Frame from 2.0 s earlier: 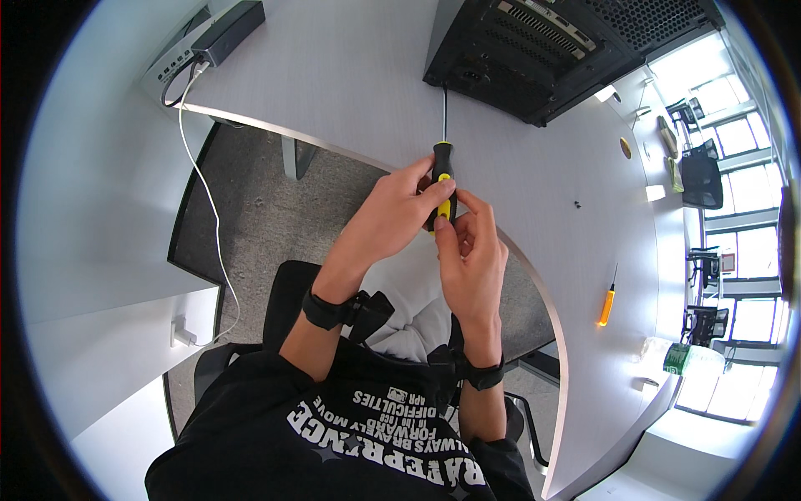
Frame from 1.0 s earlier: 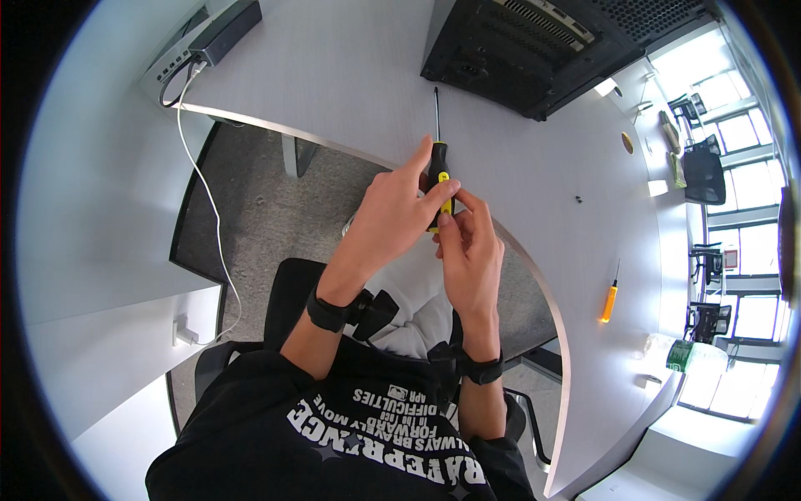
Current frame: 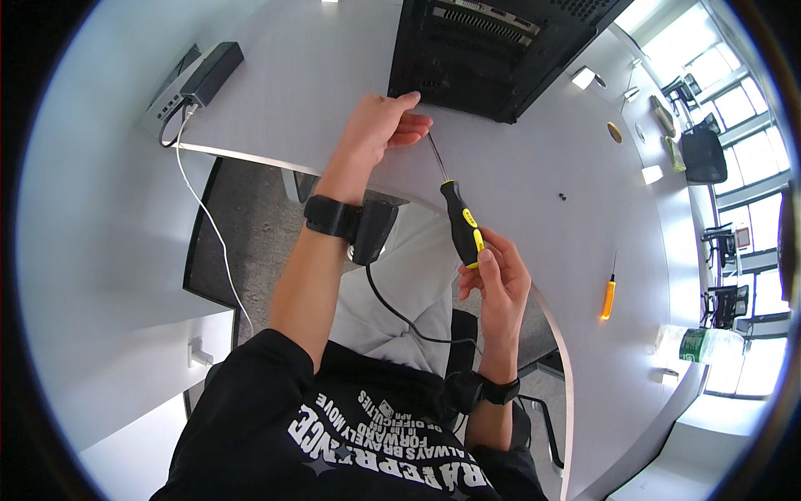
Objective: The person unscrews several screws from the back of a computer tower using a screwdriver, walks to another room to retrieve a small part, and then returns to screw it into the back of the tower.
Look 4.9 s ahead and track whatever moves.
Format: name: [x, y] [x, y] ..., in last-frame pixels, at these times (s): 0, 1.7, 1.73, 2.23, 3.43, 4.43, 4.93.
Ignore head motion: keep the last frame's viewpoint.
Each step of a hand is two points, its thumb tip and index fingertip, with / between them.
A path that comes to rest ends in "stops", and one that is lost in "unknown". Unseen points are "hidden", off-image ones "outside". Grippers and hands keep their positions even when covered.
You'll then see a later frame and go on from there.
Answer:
black and yellow screwdriver: [454, 200] [534, 218] [535, 219] [550, 221] [606, 243] [605, 240] [605, 236]
left hand: [418, 95]/[418, 111] [406, 92]/[406, 109] [405, 93]/[406, 109] [407, 92]/[406, 107] [540, 179]/[539, 176] [550, 184]/[555, 181] [553, 192]/[560, 176]
right hand: [486, 250]/[479, 230] [556, 268]/[546, 250] [556, 269]/[547, 251] [567, 274]/[559, 254] [605, 286]/[599, 273] stops

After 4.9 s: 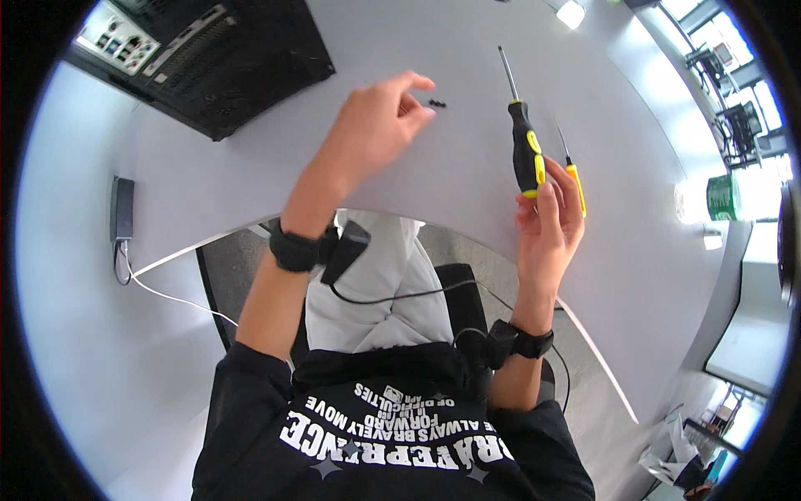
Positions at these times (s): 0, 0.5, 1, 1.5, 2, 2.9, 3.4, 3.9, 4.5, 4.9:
black and yellow screwdriver: [521, 120] [373, 145] [372, 146] [373, 143] [368, 146] [351, 142] [335, 142] [346, 146] [341, 141] [349, 140]
left hand: [421, 110]/[423, 86] [387, 130]/[394, 131] [386, 122]/[378, 137] [380, 114]/[375, 132] [372, 114]/[368, 134] [362, 137]/[360, 126] [333, 137]/[359, 123] [336, 134]/[359, 125] [344, 141]/[359, 147] [363, 146]/[366, 133]
right hand: [547, 183]/[543, 161] [409, 212]/[425, 174] [383, 187]/[393, 157] [381, 178]/[393, 155] [377, 166]/[376, 169] [350, 181]/[372, 161] [344, 194]/[330, 149] [358, 202]/[375, 164] [363, 212]/[374, 160] [375, 216]/[361, 183]

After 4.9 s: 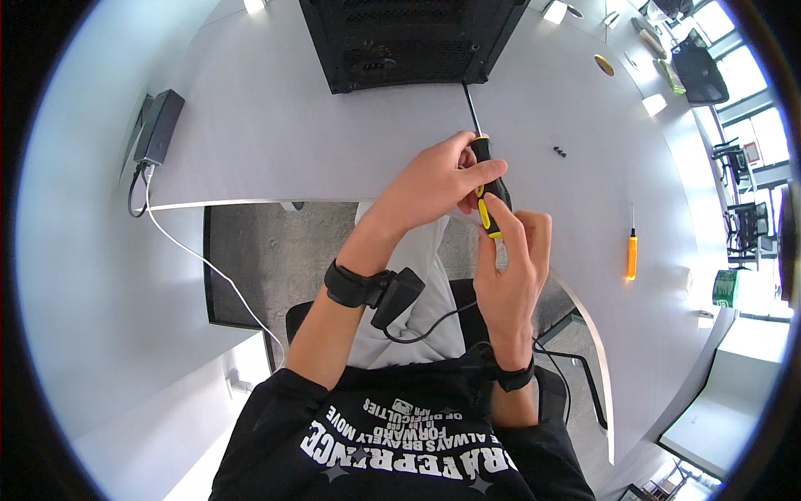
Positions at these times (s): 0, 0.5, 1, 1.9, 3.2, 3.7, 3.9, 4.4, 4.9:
black and yellow screwdriver: [483, 153] [475, 152] [485, 157] [479, 154] [486, 156] [483, 158] [486, 159] [480, 161] [490, 170]
left hand: [499, 165]/[487, 150] [483, 160]/[486, 137] [490, 164]/[482, 155] [496, 167]/[483, 150] [504, 159]/[484, 162] [494, 156]/[489, 163] [497, 160]/[489, 168] [487, 158]/[487, 160] [500, 175]/[487, 180]
right hand: [484, 233]/[492, 200] [474, 225]/[498, 189] [481, 237]/[507, 194] [481, 238]/[470, 206] [486, 231]/[499, 193] [483, 230]/[495, 189] [487, 233]/[492, 191] [479, 229]/[502, 192] [494, 243]/[506, 211]

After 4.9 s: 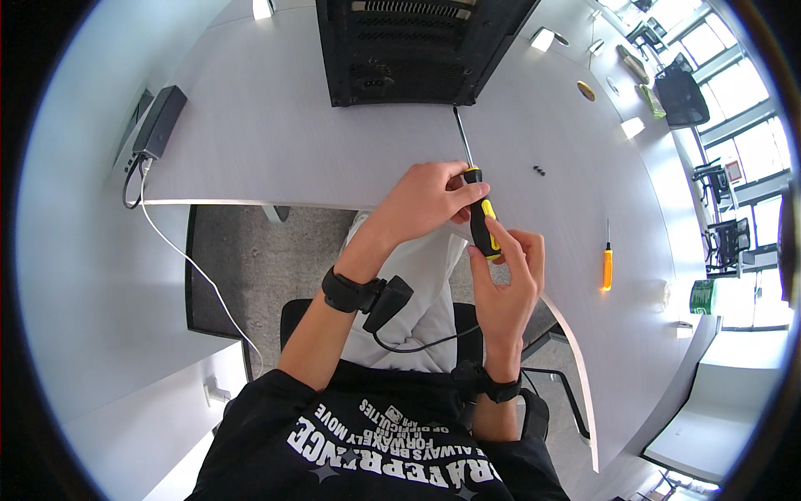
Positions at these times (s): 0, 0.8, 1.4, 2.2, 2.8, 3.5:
black and yellow screwdriver: [476, 184] [572, 200] [573, 201] [556, 208] [567, 205] [569, 207]
small black screw: [454, 106] hidden hidden hidden hidden [527, 161]
left hand: [484, 189]/[472, 194] [456, 114]/[463, 128] [454, 95]/[464, 107] [485, 164]/[493, 189] [503, 154]/[499, 154] [524, 159]/[521, 155]
right hand: [477, 252]/[489, 222] [570, 250]/[577, 229] [574, 252]/[581, 232] [560, 259]/[569, 240] [571, 255]/[579, 233] [575, 255]/[583, 234]

